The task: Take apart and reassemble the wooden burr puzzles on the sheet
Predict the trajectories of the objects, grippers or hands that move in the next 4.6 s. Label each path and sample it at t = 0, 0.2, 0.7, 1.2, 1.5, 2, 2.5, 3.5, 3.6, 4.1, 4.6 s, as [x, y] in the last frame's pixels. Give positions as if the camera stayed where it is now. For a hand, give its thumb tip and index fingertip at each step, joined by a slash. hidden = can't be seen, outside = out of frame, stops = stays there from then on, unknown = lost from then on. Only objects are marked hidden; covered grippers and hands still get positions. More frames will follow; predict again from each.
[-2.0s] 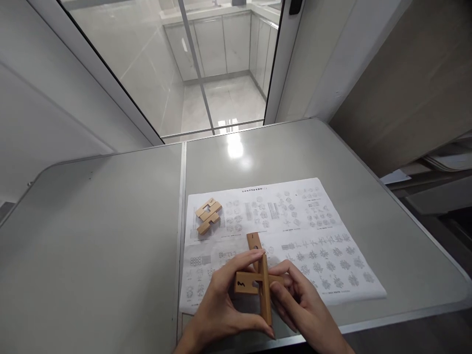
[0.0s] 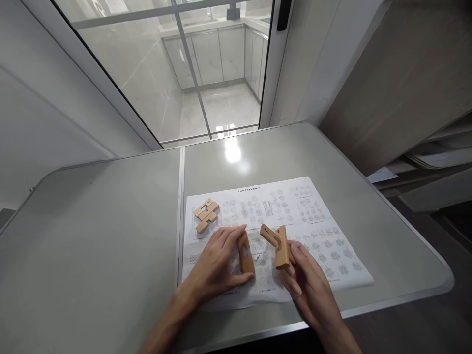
dark wooden notched slat: [246, 254] [240, 251] [275, 272] [280, 275] [283, 275] [281, 275] [274, 256] [298, 217] [305, 206] [301, 183] [299, 182]
crossed dark wooden puzzle slats: [280, 246] [279, 243] [283, 250] [288, 256] [286, 261] [285, 258] [285, 255] [298, 220] [305, 210] [302, 183] [300, 183]
left hand: [247, 273]/[250, 228] [243, 268]/[238, 224] [281, 291]/[293, 233] [282, 287]/[321, 241] [284, 280]/[329, 251] [285, 274]/[319, 255] [280, 265]/[303, 239] [252, 246]/[256, 221] [248, 241]/[253, 225] [239, 237]/[242, 239] [239, 239]/[241, 242]
right hand: [292, 244]/[286, 253] [290, 244]/[283, 249] [290, 243]/[289, 261] [287, 242]/[283, 252] [291, 241]/[287, 257] [295, 242]/[301, 269] [286, 242]/[289, 261] [312, 218]/[313, 229] [318, 207]/[322, 217] [306, 182]/[315, 188] unknown

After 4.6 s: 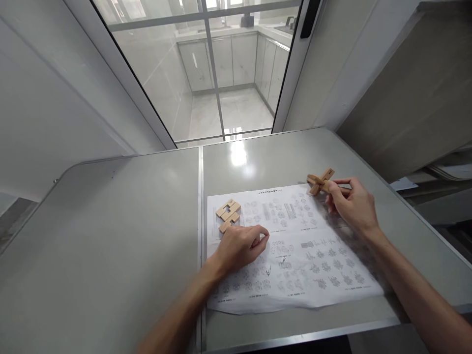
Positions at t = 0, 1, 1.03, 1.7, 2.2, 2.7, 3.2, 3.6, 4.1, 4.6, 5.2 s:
light wooden notched bar: [229, 222] [229, 222] [229, 222] [229, 222] [233, 220] [238, 227] [244, 235] [244, 235] [251, 226] [256, 210] [257, 196]
light wooden notched bar: [224, 207] [224, 207] [224, 207] [224, 207] [228, 207] [232, 212] [235, 215] [237, 217] [239, 219] [238, 223] [225, 208]
light wooden notched bar: [231, 211] [231, 211] [231, 211] [231, 211] [234, 210] [239, 214] [246, 216] stops
left hand: [262, 237]/[264, 240] [259, 232]/[263, 234] [258, 230]/[262, 233] [239, 215]/[230, 194] [237, 217]/[231, 199] [246, 221]/[236, 201] [236, 213]/[237, 207] [240, 217]/[243, 213] [234, 214]/[239, 209] [240, 238]/[239, 212] [225, 215]/[225, 198]

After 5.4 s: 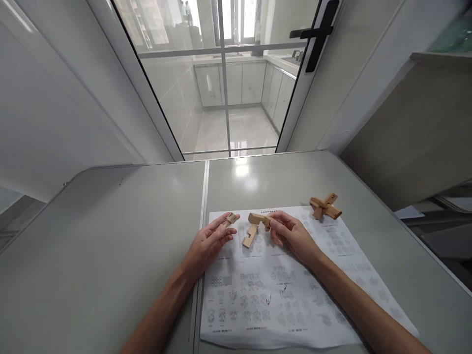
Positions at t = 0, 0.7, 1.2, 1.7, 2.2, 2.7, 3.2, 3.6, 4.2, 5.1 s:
light wooden notched bar: [260, 220] [261, 225] [264, 233] [269, 247] [270, 244] [261, 250] [249, 238] [238, 233] [249, 247] [249, 247]
light wooden notched bar: [229, 221] [232, 222] [232, 220] [248, 236] [249, 237] [246, 238] [251, 244] [255, 236] [255, 244] [252, 246]
left hand: [228, 227]/[233, 214] [224, 221]/[234, 224] [228, 224]/[235, 219] [242, 236]/[239, 231] [242, 241]/[235, 235] [263, 273]/[250, 274] [240, 241]/[240, 250] [226, 228]/[232, 242] [244, 238]/[245, 250] [246, 238]/[251, 240]
right hand: [270, 221]/[266, 222] [272, 216]/[268, 225] [272, 215]/[266, 230] [274, 222]/[262, 239] [277, 219]/[263, 236] [267, 226]/[253, 240] [263, 228]/[251, 236] [262, 229]/[257, 224] [262, 241]/[254, 232] [256, 246]/[252, 237]

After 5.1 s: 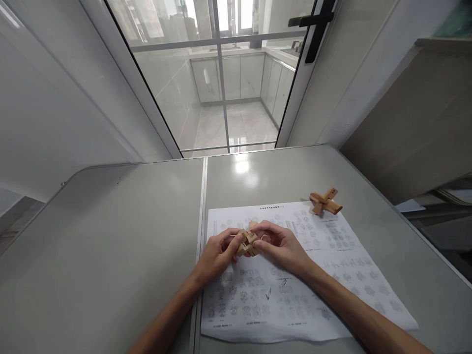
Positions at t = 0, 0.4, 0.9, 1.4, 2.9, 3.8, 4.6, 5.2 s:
light wooden notched bar: [247, 244] [247, 242] [247, 245] [248, 245] [245, 242] [246, 243] [239, 237] [233, 230]
light wooden notched bar: [251, 243] [250, 244] [253, 250] [254, 252] [247, 252] [249, 254] [239, 243] [235, 237]
left hand: [244, 235]/[250, 237] [250, 243]/[250, 244] [254, 249]/[251, 248] [250, 243]/[249, 242] [258, 270]/[249, 237] [259, 275]/[251, 239] [248, 257]/[245, 231] [245, 247]/[238, 221]
right hand: [254, 243]/[250, 233] [254, 241]/[251, 233] [253, 243]/[251, 236] [253, 239]/[253, 236] [254, 242]/[259, 244] [255, 243]/[260, 246] [254, 238]/[254, 220] [253, 246]/[252, 224]

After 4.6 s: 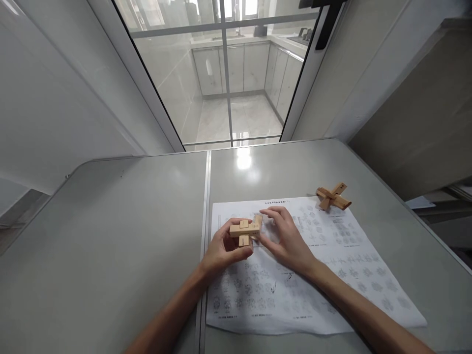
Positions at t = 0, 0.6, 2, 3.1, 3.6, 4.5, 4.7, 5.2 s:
light wooden notched bar: [244, 231] [238, 224] [246, 232] [249, 231] [256, 239] [254, 247] [255, 247] [294, 193]
light wooden notched bar: [244, 237] [240, 230] [249, 240] [252, 240] [260, 246] [258, 252] [259, 250] [294, 196]
light wooden notched bar: [257, 222] [262, 227] [258, 239] [260, 234] [265, 237] [258, 247] [261, 249] [296, 193]
left hand: [254, 251]/[250, 225] [251, 241]/[242, 215] [258, 257]/[255, 227] [260, 252]/[250, 219] [265, 260]/[261, 228] [270, 272]/[264, 233] [268, 264]/[262, 229] [253, 237]/[251, 222]
right hand: [258, 232]/[259, 214] [259, 240]/[257, 218] [258, 246]/[253, 227] [265, 234]/[247, 236] [257, 248]/[255, 254] [262, 239]/[281, 257] [262, 235]/[280, 259] [295, 198]/[290, 206]

